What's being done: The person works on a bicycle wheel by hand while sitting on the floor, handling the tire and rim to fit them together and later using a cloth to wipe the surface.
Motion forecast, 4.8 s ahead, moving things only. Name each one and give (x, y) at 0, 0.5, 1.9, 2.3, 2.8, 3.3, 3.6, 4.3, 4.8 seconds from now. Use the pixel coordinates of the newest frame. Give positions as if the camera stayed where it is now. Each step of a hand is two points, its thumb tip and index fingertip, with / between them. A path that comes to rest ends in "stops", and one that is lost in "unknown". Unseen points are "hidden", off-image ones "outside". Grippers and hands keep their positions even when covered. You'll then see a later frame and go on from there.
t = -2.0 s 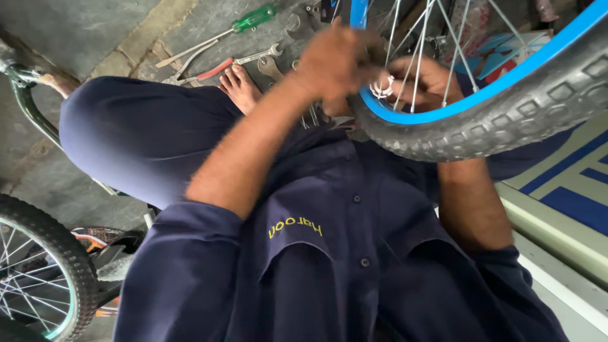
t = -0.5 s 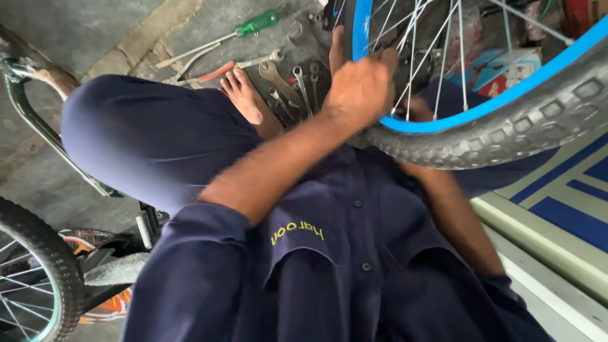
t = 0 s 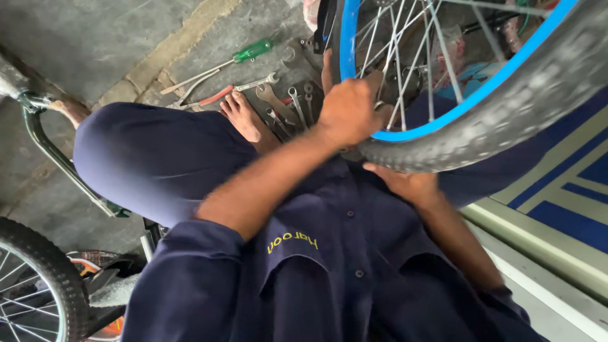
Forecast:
blue-rimmed bicycle wheel: (465, 66) (482, 45) (462, 74) (465, 96) (453, 99) stops
round metal spoke wrench: hidden hidden hidden hidden (366, 103) (364, 101) (366, 106) (370, 118) (373, 128)
left hand: (391, 115)/(380, 88) (386, 120)/(380, 94) (396, 136)/(399, 111) (385, 114)/(384, 90) (372, 116)/(365, 94) (368, 108)/(366, 87) (382, 102)/(369, 75) (373, 106)/(363, 69) (370, 127)/(382, 109)
right hand: (371, 169)/(382, 151) (373, 173)/(385, 152) (393, 188)/(409, 153) (383, 184)/(396, 156) (383, 182)/(397, 157) (381, 182)/(394, 161) (361, 173)/(368, 145) (360, 180)/(366, 153) (385, 194)/(405, 164)

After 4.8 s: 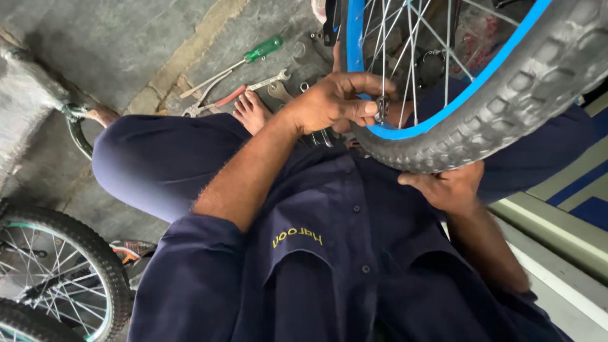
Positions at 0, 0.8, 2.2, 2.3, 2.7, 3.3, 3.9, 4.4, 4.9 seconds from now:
blue-rimmed bicycle wheel: (465, 71) (466, 65) (465, 62) (466, 61) (466, 61) (465, 44) (462, 25) (450, 40) (459, 46)
round metal spoke wrench: (381, 108) (397, 106) (384, 76) (382, 76) (386, 75) (385, 101) (385, 97) (391, 92) (396, 84)
left hand: (376, 108)/(390, 87) (391, 107)/(403, 76) (380, 56)/(381, 43) (378, 57)/(380, 47) (378, 70)/(381, 50) (375, 105)/(392, 87) (383, 97)/(399, 83) (379, 93)/(400, 75) (395, 102)/(392, 70)
right hand: (396, 178)/(418, 145) (432, 169)/(448, 122) (380, 89)/(381, 60) (378, 91)/(381, 61) (377, 90)/(376, 74) (387, 161)/(398, 134) (394, 153)/(410, 124) (402, 154)/(420, 122) (402, 158)/(420, 123)

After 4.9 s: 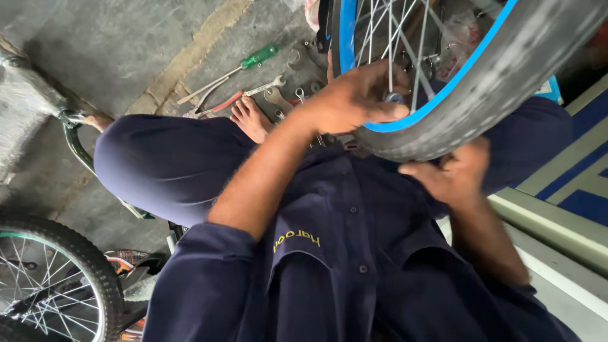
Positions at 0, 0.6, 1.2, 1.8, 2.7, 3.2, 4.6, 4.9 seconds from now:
blue-rimmed bicycle wheel: (451, 66) (452, 80) (450, 79) (446, 84) (432, 88) (434, 86) (449, 73) (437, 77)
round metal spoke wrench: (394, 101) (375, 110) (366, 89) (361, 96) (367, 106) (369, 112) hidden (367, 108)
left hand: (394, 117)/(390, 87) (361, 81)/(357, 74) (365, 67)/(363, 56) (362, 81)/(362, 73) (365, 101)/(371, 86) (366, 105)/(354, 99) (377, 90)/(359, 67) (366, 109)/(380, 90)
right hand: (401, 170)/(417, 136) (383, 119)/(373, 100) (373, 96)/(372, 72) (368, 89)/(370, 85) (379, 167)/(388, 141) (380, 171)/(389, 145) (365, 161)/(367, 136) (378, 167)/(387, 139)

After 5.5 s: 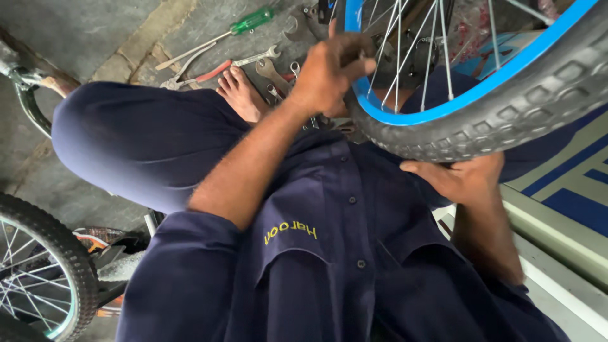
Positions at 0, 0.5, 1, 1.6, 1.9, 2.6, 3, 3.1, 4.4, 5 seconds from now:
blue-rimmed bicycle wheel: (470, 62) (466, 66) (473, 55) (482, 53) (484, 52) (473, 58) (468, 62) (467, 64) (465, 74) (451, 77)
round metal spoke wrench: (365, 59) (371, 75) (382, 81) (397, 90) (406, 96) (397, 93) (387, 85) (393, 89) (370, 65) hidden
left hand: (369, 65)/(366, 48) (371, 87)/(377, 60) (383, 83)/(374, 58) (390, 84)/(381, 37) (393, 103)/(414, 82) (398, 102)/(407, 85) (391, 92)/(390, 65) (392, 95)/(401, 79) (376, 75)/(370, 50) (377, 67)/(364, 32)
right hand: (403, 164)/(423, 133) (404, 164)/(426, 132) (361, 142)/(365, 120) (367, 143)/(376, 120) (409, 164)/(436, 130) (397, 159)/(416, 128) (389, 156)/(405, 123) (400, 159)/(416, 124) (393, 159)/(411, 134) (361, 148)/(369, 119)

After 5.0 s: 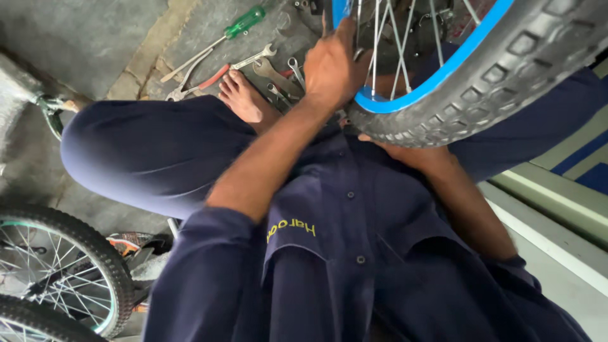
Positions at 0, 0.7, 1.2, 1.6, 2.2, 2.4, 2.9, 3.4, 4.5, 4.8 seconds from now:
blue-rimmed bicycle wheel: (451, 57) (416, 55) (440, 51) (482, 25) (486, 29) (488, 36) (490, 37) (486, 35) (477, 35) (472, 38)
round metal spoke wrench: hidden hidden (367, 87) (370, 57) (376, 69) (378, 74) (376, 71) (388, 59) (382, 78) (381, 83)
left hand: (371, 57)/(354, 22) (363, 55)/(347, 35) (371, 87)/(371, 67) (379, 66)/(359, 18) (373, 83)/(366, 43) (360, 51)/(356, 22) (378, 22)/outside (372, 23)/outside (386, 79)/(373, 35) (383, 90)/(385, 62)
right hand: (363, 141)/(369, 111) (374, 140)/(385, 111) (384, 160)/(400, 122) (382, 143)/(385, 117) (390, 73)/(383, 50) (381, 76)/(376, 58) (382, 61)/(376, 64) (393, 67)/(389, 45) (378, 146)/(382, 118) (396, 145)/(399, 113)

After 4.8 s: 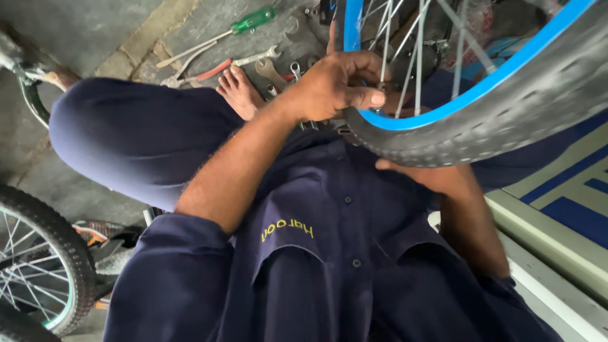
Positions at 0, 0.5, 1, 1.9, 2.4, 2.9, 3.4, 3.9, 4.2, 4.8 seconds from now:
blue-rimmed bicycle wheel: (470, 66) (471, 63) (481, 66) (479, 57) (478, 56) (471, 54) (476, 51) (474, 51) stops
round metal spoke wrench: (381, 95) (372, 86) (386, 73) hidden hidden hidden (402, 83) (394, 87) (392, 84) (383, 69)
left hand: (384, 101)/(386, 75) (369, 52)/(370, 39) (385, 47)/(388, 37) (391, 80)/(386, 48) (399, 77)/(384, 43) (389, 89)/(379, 53) (392, 82)/(417, 68) (397, 93)/(397, 54) (398, 95)/(411, 74) (372, 28)/(371, 7)
right hand: (386, 156)/(393, 126) (370, 99)/(372, 82) (395, 71)/(393, 55) (364, 142)/(372, 118) (361, 139)/(368, 116) (365, 143)/(378, 116) (394, 151)/(419, 116) (381, 155)/(398, 124) (417, 149)/(427, 95) (384, 86)/(382, 63)

